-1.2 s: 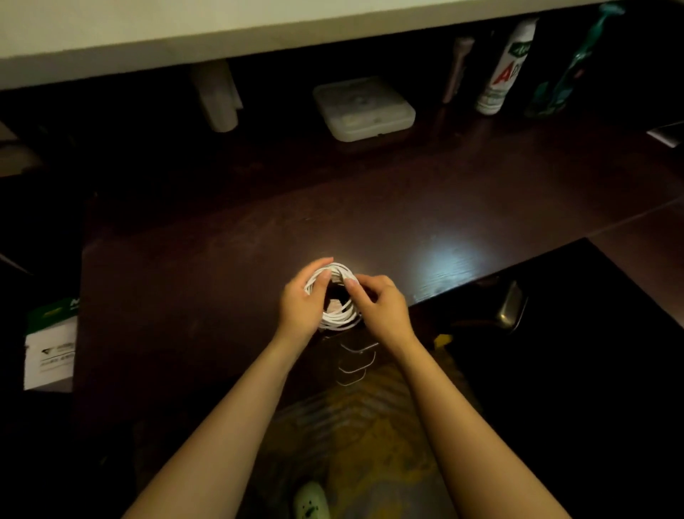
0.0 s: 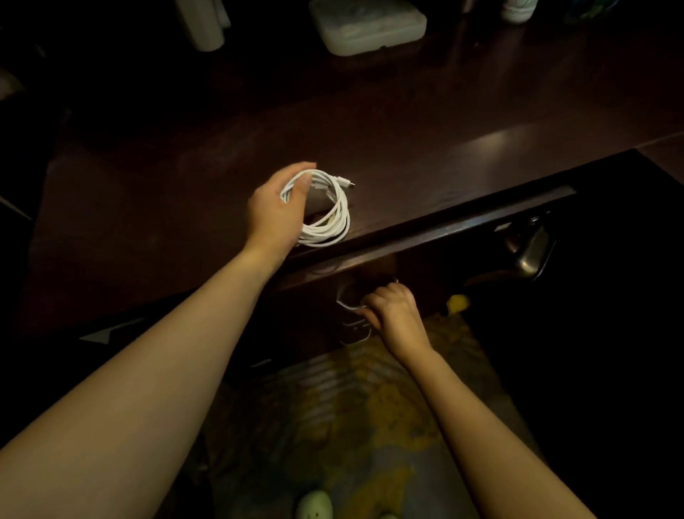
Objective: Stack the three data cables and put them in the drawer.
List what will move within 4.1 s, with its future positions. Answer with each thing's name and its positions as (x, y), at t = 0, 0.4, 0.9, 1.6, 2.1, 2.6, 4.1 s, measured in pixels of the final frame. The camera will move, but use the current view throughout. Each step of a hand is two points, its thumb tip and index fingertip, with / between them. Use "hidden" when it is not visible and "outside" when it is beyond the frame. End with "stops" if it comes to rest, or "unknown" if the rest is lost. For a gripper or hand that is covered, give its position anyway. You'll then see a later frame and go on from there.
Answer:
bundle of coiled white data cables: (317, 208) (316, 207) (364, 283) (411, 369) (405, 370) (389, 345) hidden
dark wooden drawer with metal handle: (358, 280) (376, 323) (397, 351) (388, 340) (365, 340) (345, 347) (351, 273)
left hand: (306, 175)/(313, 166) (308, 177)/(312, 168) (357, 252)/(368, 236) (413, 347)/(419, 336) (417, 362)/(401, 326) (376, 396)/(382, 366) (319, 309)/(313, 265)
right hand: (358, 308)/(365, 314) (383, 342)/(382, 328) (431, 340)/(438, 368) (447, 364)/(451, 388) (450, 365)/(452, 389) (432, 325)/(435, 347) (386, 289)/(381, 246)

